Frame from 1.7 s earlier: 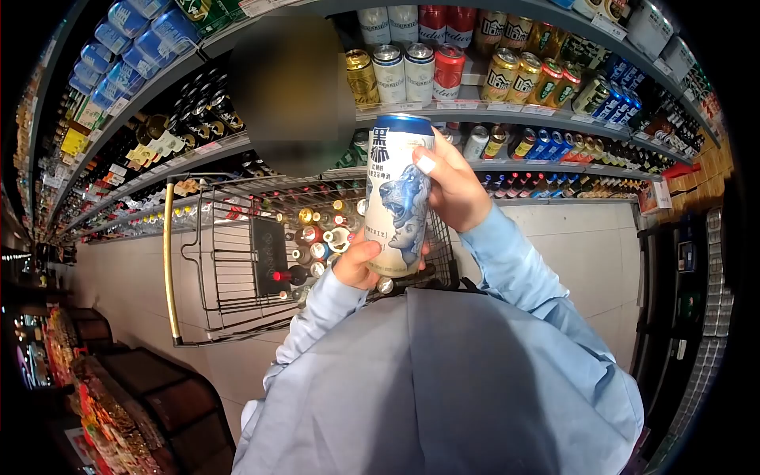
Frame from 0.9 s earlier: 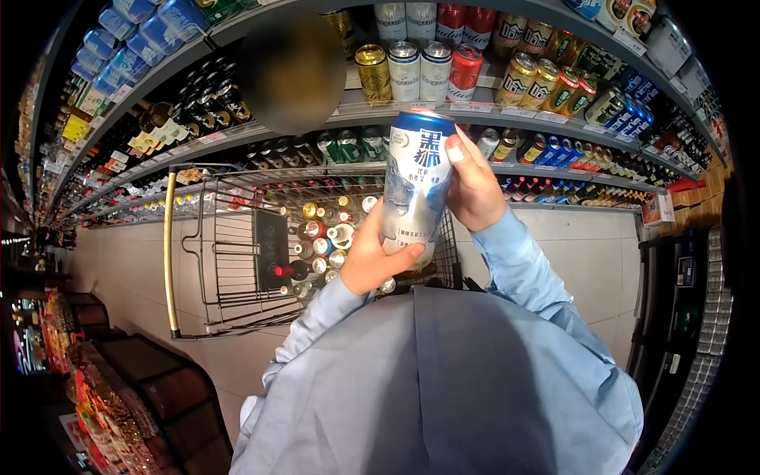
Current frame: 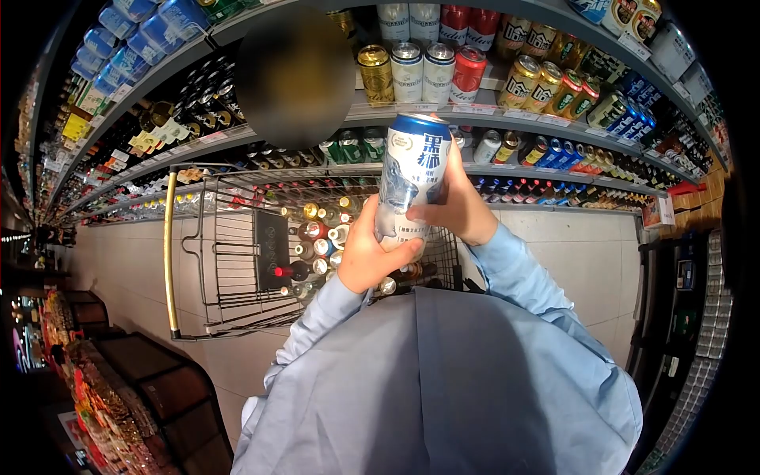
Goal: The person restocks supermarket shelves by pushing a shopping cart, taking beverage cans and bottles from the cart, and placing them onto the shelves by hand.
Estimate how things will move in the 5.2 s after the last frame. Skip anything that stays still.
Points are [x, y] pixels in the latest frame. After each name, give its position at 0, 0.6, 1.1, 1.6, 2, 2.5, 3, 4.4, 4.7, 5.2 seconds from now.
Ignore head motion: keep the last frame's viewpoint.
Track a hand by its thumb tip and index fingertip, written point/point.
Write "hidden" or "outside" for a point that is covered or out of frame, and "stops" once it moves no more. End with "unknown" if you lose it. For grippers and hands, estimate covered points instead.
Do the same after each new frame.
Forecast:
white and blue beer can: [412, 188] [413, 193] [405, 201] [417, 210] [413, 141] stops
left hand: [419, 241]/[402, 199] [420, 249]/[404, 202] [408, 250]/[396, 213] [407, 252]/[403, 214] [402, 180]/[383, 154] [400, 160]/[395, 153] [400, 164]/[400, 144] [392, 277]/[392, 267] [387, 283]/[388, 275] [387, 284]/[386, 276]
right hand: [406, 215]/[433, 120] [409, 220]/[436, 124] [428, 180]/[415, 146] [431, 209]/[418, 174] [424, 157]/[417, 121] [415, 153]/[408, 130] [412, 148]/[412, 127] [408, 274]/[399, 270] [401, 278]/[400, 268] [395, 267]/[401, 263]

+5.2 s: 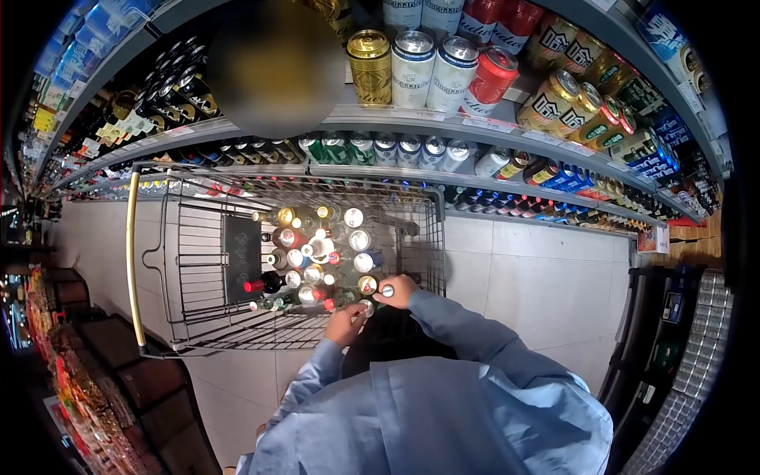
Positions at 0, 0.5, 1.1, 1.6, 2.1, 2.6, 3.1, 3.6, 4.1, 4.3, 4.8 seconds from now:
clear bottle of amber beer: [386, 292] [400, 291] [423, 298] [453, 313] [472, 331] [470, 378] [500, 389] [602, 361] [662, 334] [673, 306] [692, 242]
left hand: [364, 317]/[364, 307] [392, 329]/[398, 298] [428, 345]/[405, 314] [455, 356]/[429, 325] [460, 370]/[450, 334] [447, 411]/[470, 362] [471, 426]/[500, 379] [587, 399]/[598, 362] [657, 357]/[655, 345] [670, 328]/[669, 318] [692, 258]/[688, 249]
right hand: [375, 297]/[383, 293] [407, 228]/[410, 253] [458, 229]/[443, 246] [487, 265]/[476, 265] [526, 288]/[516, 289] [535, 351]/[526, 348] [579, 365]/[571, 358] [659, 331]/[651, 320] [692, 322]/[689, 307] [699, 294]/[695, 281] [710, 235]/[707, 228]

